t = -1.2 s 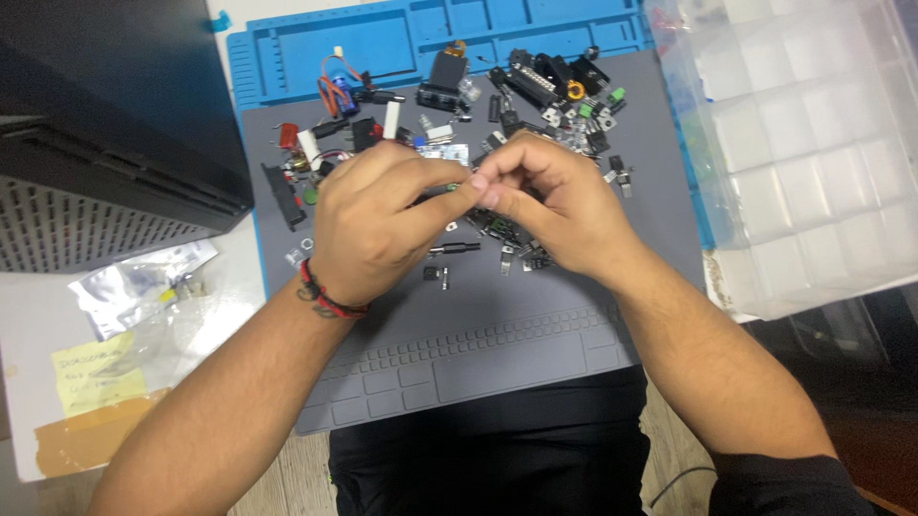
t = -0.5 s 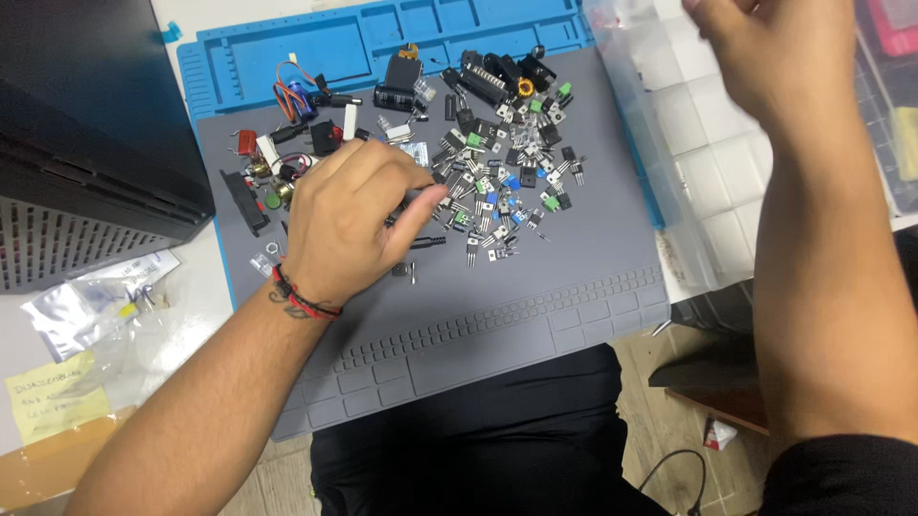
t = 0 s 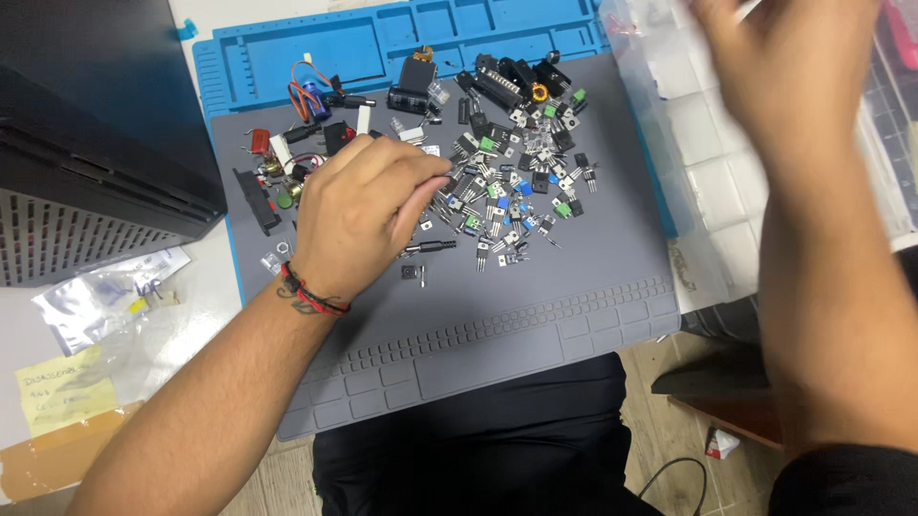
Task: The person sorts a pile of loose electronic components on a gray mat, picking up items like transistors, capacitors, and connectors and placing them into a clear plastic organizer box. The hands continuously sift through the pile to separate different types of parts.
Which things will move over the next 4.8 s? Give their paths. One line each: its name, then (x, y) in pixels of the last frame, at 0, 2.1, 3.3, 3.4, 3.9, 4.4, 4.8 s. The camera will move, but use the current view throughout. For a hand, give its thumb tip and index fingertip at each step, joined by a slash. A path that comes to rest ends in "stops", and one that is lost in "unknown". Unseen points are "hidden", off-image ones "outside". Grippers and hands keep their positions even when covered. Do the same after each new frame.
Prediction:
left hand: (442, 175)/(445, 169) (435, 188)/(445, 184) (400, 171)/(423, 139) (392, 165)/(415, 129) (387, 157)/(409, 124) stops

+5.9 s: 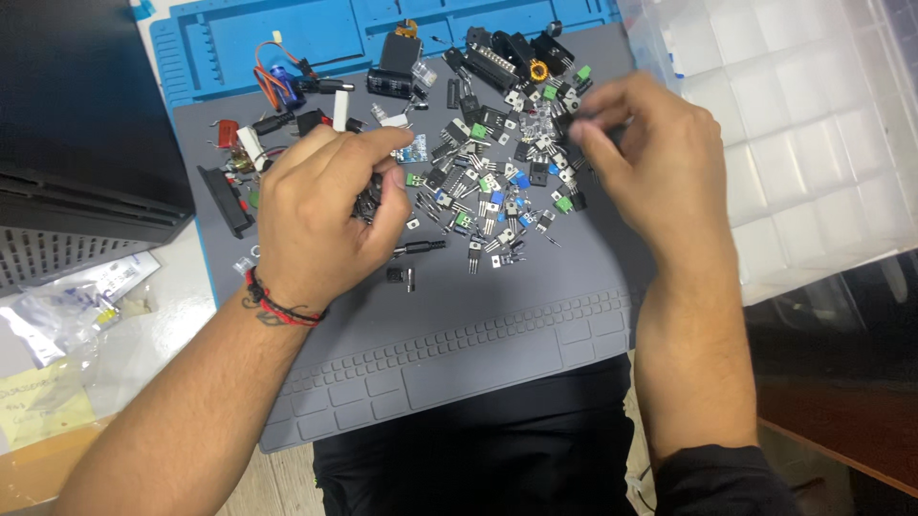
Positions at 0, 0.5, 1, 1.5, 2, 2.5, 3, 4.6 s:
right hand: (581, 127)/(589, 110) (573, 157)/(561, 147) (571, 158)/(561, 145) (574, 154)/(564, 140) (575, 134)/(573, 126) unknown

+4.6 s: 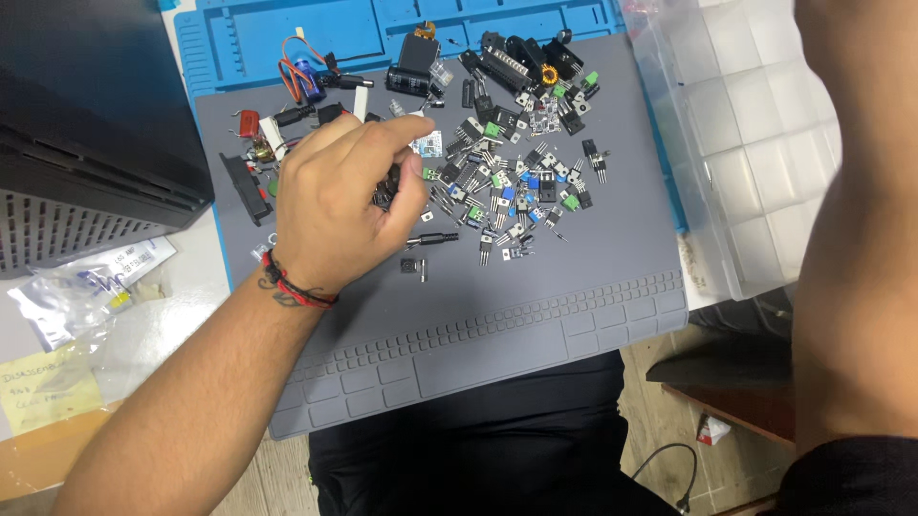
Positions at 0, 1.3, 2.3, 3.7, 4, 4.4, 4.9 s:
small black capacitor: hidden (494, 205) (560, 90) hidden hidden hidden hidden
left hand: (405, 156)/(425, 133) (467, 234)/(467, 212) (474, 220)/(453, 243) (448, 169)/(434, 163) (441, 162)/(424, 146) (435, 160)/(432, 152) (404, 143)/(408, 111)

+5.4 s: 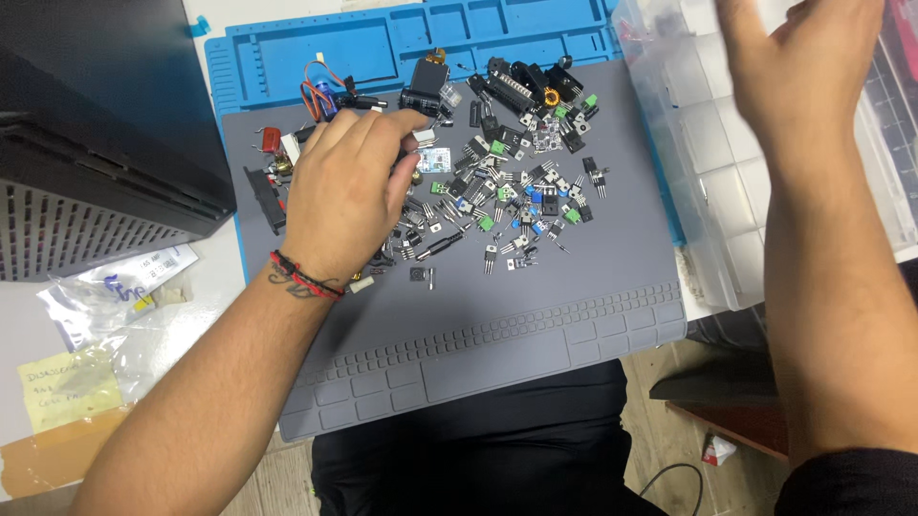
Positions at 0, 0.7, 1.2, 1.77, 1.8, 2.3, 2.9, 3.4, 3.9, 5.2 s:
left hand: (414, 153)/(419, 125) (417, 156)/(410, 118) (413, 149)/(408, 114) (414, 153)/(411, 116) (414, 153)/(412, 116) (418, 154)/(417, 122) (416, 151)/(413, 121) (386, 135)/(387, 103) (401, 140)/(403, 110) (410, 150)/(410, 125)
right hand: outside/(787, 0) (461, 128)/(452, 121) (455, 133)/(450, 122) (521, 79)/(512, 61) (530, 74)/(521, 60) (736, 11)/(744, 29) (509, 82)/(516, 69) (459, 121)/(448, 90) (446, 128)/(453, 106) (651, 14)/(657, 11)

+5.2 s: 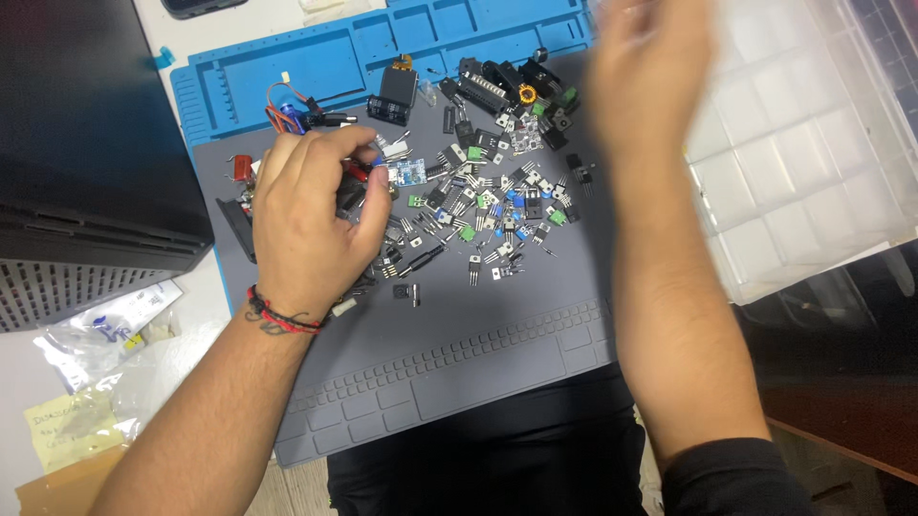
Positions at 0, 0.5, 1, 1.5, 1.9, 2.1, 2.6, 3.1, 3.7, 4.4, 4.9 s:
left hand: (375, 170)/(371, 145) (373, 165)/(365, 137) (354, 154)/(346, 127) (349, 157)/(342, 119) (371, 191)/(368, 162) (361, 177)/(362, 150) (295, 172)/(303, 141) (244, 156)/(256, 109) (272, 168)/(298, 116) (240, 155)/(268, 96) (237, 124)/(240, 68)
right hand: outside (412, 146)/(410, 123) (471, 96)/(449, 77) (493, 86)/(469, 80) (487, 118)/(462, 111) (462, 124)/(448, 110) (413, 210)/(404, 200) (417, 230)/(409, 217) (427, 206)/(425, 197) (425, 215)/(417, 192) (558, 78)/(550, 46)

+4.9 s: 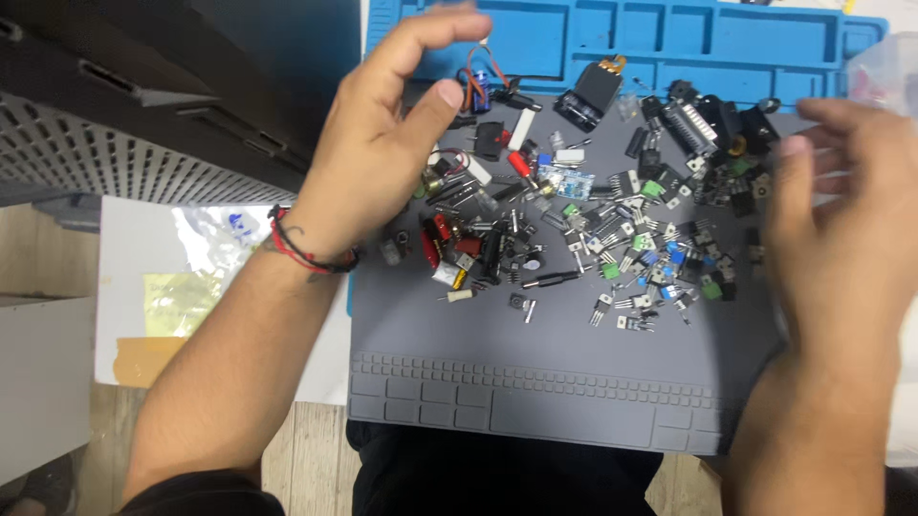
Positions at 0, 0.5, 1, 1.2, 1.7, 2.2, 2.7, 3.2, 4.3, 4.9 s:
left hand: (451, 88)/(481, 31) (160, 384)/(336, 136) (176, 430)/(356, 251) (238, 452)/(374, 266) (460, 207)/(440, 182) (524, 310)/(483, 201) (464, 252)/(434, 157) (399, 241)/(435, 163) (504, 251)/(547, 211) (521, 231)/(538, 217)
right hand: (798, 144)/(807, 106) (529, 270)/(505, 215) (483, 314)/(476, 222) (492, 288)/(494, 211) (546, 217)/(544, 166) (551, 221)/(545, 178) (559, 221)/(533, 192) (562, 247)/(500, 233) (715, 178)/(677, 151) (768, 165)/(735, 114)

